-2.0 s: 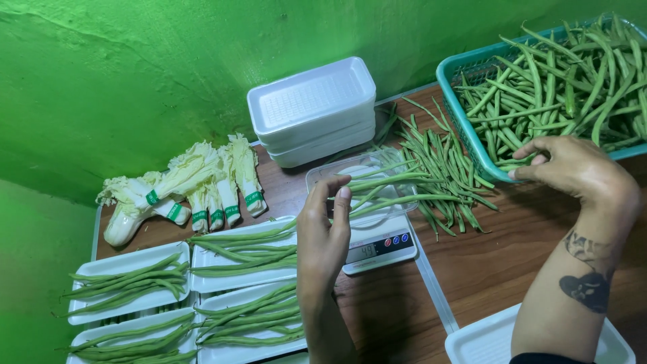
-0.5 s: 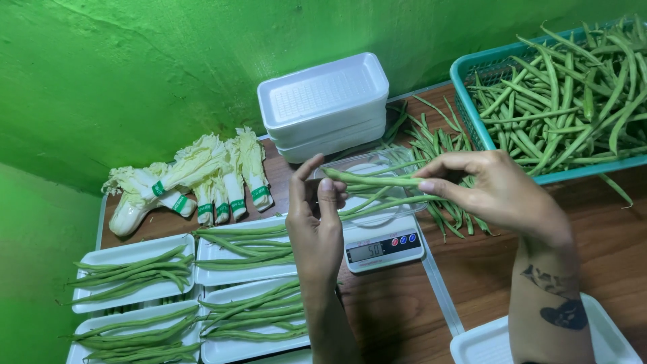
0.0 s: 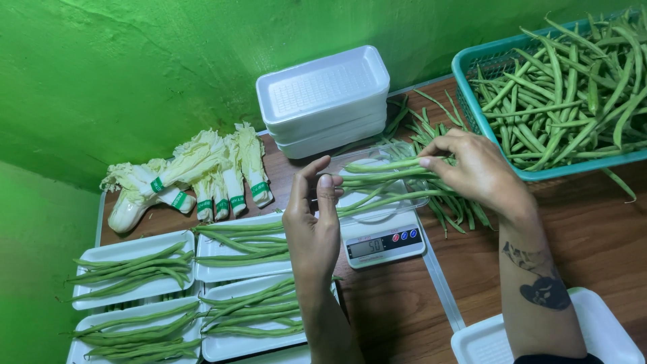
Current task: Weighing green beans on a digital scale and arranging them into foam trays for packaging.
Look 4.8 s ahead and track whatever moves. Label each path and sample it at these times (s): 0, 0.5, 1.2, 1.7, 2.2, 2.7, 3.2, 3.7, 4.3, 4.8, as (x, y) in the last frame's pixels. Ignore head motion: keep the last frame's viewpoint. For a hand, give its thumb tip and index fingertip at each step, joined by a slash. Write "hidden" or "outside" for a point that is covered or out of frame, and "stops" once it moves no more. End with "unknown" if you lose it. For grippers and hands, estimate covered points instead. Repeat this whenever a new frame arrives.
white foam tray: (322, 86) (322, 86) (322, 86) (313, 87) (315, 85) (408, 37) (268, 169) (288, 176) (392, 248) (384, 216)
bunch of green beans: (382, 190) (382, 190) (382, 190) (382, 190) (382, 190) (382, 190) (382, 190) (394, 184) (402, 229) (382, 211)
green bean: (389, 166) (406, 156) hidden hidden hidden hidden hidden hidden hidden hidden
left hand: (324, 175)/(329, 158) (324, 177)/(329, 160) (280, 180)/(273, 158) (275, 181)/(270, 160) (277, 182)/(273, 161) (285, 180)/(278, 159) (277, 187)/(237, 181) (276, 189)/(218, 179) (372, 183)/(383, 162) (350, 172)/(359, 156)
right hand: (425, 164)/(424, 161) (441, 148)/(442, 145) (394, 102)/(387, 83) (348, 96)/(343, 97) (353, 103)/(339, 101) (444, 37)/(445, 35) (365, 178)/(356, 152) (389, 200)/(382, 190) (446, 189)/(398, 205) (394, 198)/(392, 147)

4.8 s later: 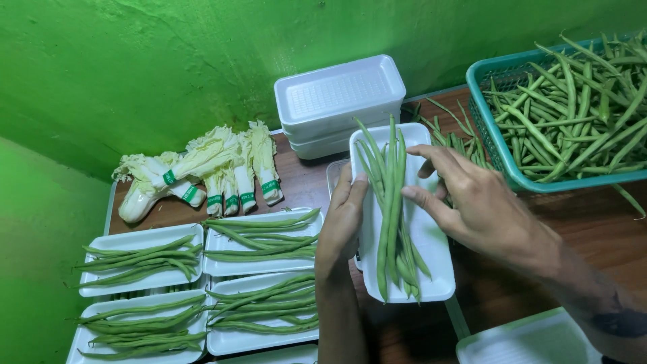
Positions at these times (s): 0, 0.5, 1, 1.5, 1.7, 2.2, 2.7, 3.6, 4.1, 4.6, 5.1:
white foam tray: (402, 212) (398, 212) (400, 215) (397, 213) (396, 212) (386, 203) (408, 184) (102, 300) (103, 304) (105, 297) (105, 297)
bunch of green beans: (392, 212) (396, 210) (398, 210) (399, 211) (398, 209) (388, 199) (407, 179) (104, 297) (108, 299) (110, 293) (110, 293)
left hand: (363, 172)/(372, 158) (360, 174)/(360, 151) (363, 174)/(360, 148) (362, 170)/(357, 147) (373, 173)/(355, 147) (358, 169)/(336, 141) (356, 156)/(369, 149) (66, 282)/(66, 270) (65, 278)/(55, 280) (266, 141)/(260, 121) (399, 168)/(401, 145)
right hand: (407, 199)/(407, 149) (396, 187)/(407, 121) (394, 186)/(409, 131) (407, 177)/(409, 152) (415, 170)/(424, 143) (410, 171)/(416, 139) (433, 153)/(431, 123) (422, 163)/(411, 144) (509, 123)/(503, 104) (529, 142)/(538, 123) (485, 146)/(479, 136)

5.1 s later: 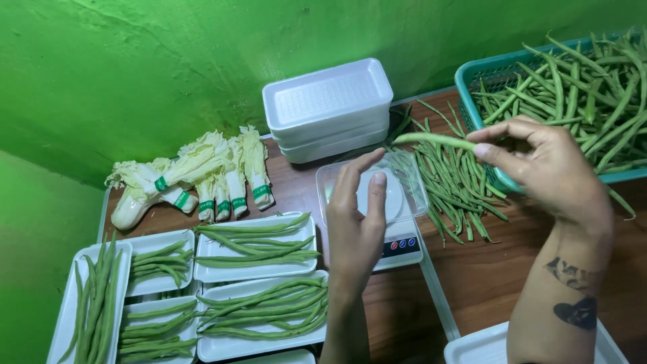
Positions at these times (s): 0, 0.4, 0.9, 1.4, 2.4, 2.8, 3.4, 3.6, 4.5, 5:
green bean: (445, 141) (414, 183) (384, 169) (383, 196) stops
green bean: hidden hidden hidden hidden (386, 212) (389, 196) (380, 175) (384, 193) stops
left hand: (383, 179)/(386, 154) (407, 199)/(416, 206) (324, 189)/(331, 186) (326, 190)/(334, 181) (363, 184)/(377, 182) (396, 205)/(412, 202) (331, 198)/(338, 191) (334, 199)/(340, 192) (351, 197)/(357, 194) (356, 198)/(361, 194)
right hand: (473, 154)/(467, 143) (418, 185)/(408, 177) (414, 156)/(414, 146) (498, 146)/(485, 115) (431, 229)/(421, 227) (407, 198)/(399, 174) (418, 159)/(417, 150) (439, 150)/(439, 137) unknown

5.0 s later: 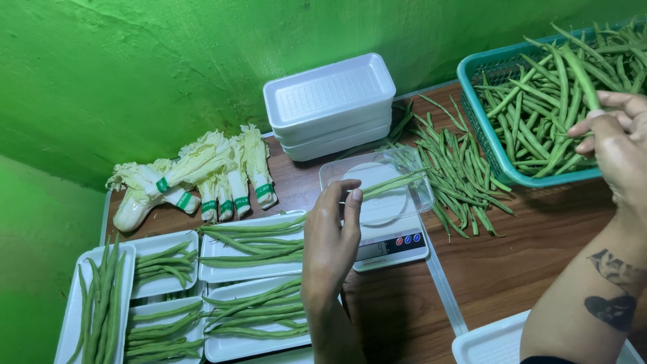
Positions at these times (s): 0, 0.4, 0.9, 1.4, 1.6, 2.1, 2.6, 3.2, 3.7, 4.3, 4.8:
green bean: (584, 81) (402, 204) (411, 173) (382, 168) (376, 177) (381, 178) (381, 178) hidden hidden hidden hidden
green bean: hidden hidden hidden hidden hidden hidden (508, 103) (440, 185) (440, 153) (403, 201) (403, 201)
left hand: (357, 190)/(361, 187) (366, 177)/(375, 163) (387, 199)/(398, 196) (336, 198)/(335, 197) (337, 199)/(335, 202) (329, 198)/(327, 188) (350, 199)/(341, 182) (421, 200)/(429, 181) (362, 197)/(370, 192) (323, 182)/(326, 172) (325, 181)/(329, 170)
right hand: (590, 114)/(590, 98) (442, 225)/(424, 206) (435, 156)/(426, 151) (419, 145)/(431, 124) (409, 174)/(406, 164) (539, 150)/(542, 112) (521, 103)/(523, 89) (445, 174)/(447, 173) (504, 109)/(519, 110) (447, 135)/(449, 122) (549, 142)/(567, 128)

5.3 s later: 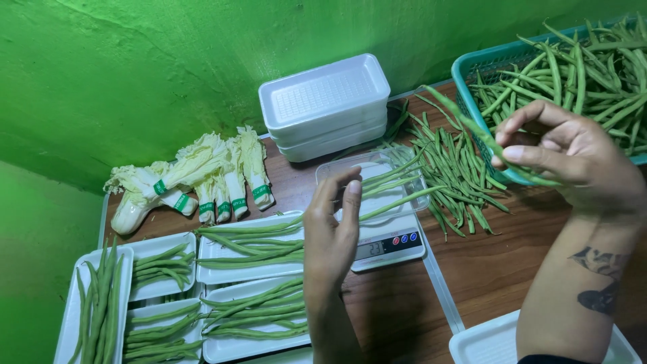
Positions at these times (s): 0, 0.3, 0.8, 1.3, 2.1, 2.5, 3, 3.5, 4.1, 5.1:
green bean: (483, 136) (393, 181) (407, 195) (378, 189) (385, 190) (385, 190) hidden hidden hidden hidden
green bean: hidden hidden hidden hidden (628, 103) (617, 55) (377, 169) (392, 174) (386, 187) (386, 187)
left hand: (358, 185)/(364, 170) (398, 189)/(403, 175) (393, 199)/(396, 195) (336, 187)/(341, 180) (347, 190)/(350, 183) (349, 191)/(353, 182) (408, 189)/(400, 172) (317, 179)/(320, 170) (302, 181)/(310, 169) (318, 183)/(325, 171)
right hand: (507, 157)/(504, 140) (422, 214)/(416, 195) (421, 184)/(420, 180) (405, 169)/(398, 156) (567, 133)/(589, 115) (596, 104)/(619, 87) (425, 194)/(416, 174) (439, 183)/(430, 176) (462, 141)/(464, 118) (521, 135)/(532, 120)

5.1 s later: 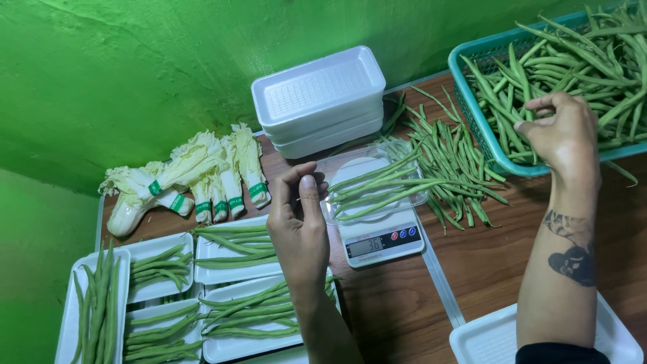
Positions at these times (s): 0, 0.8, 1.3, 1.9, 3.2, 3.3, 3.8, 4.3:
green bean: (528, 99) (362, 171) (370, 189) (381, 171) hidden hidden hidden hidden
green bean: hidden hidden hidden hidden (460, 142) (433, 142) (353, 178) (379, 173)
left hand: (308, 180)/(315, 167) (367, 177)/(364, 184) (325, 171)/(332, 166) (335, 172)/(337, 151) (413, 204)/(407, 173) (416, 205)/(416, 190) (321, 178)/(319, 169) (296, 178)/(298, 168)
right hand: (517, 125)/(528, 109) (414, 192)/(401, 180) (396, 187)/(389, 183) (390, 153)/(392, 138) (479, 112)/(476, 106) (444, 133)/(437, 116) (411, 183)/(396, 172) (438, 148)/(435, 130)

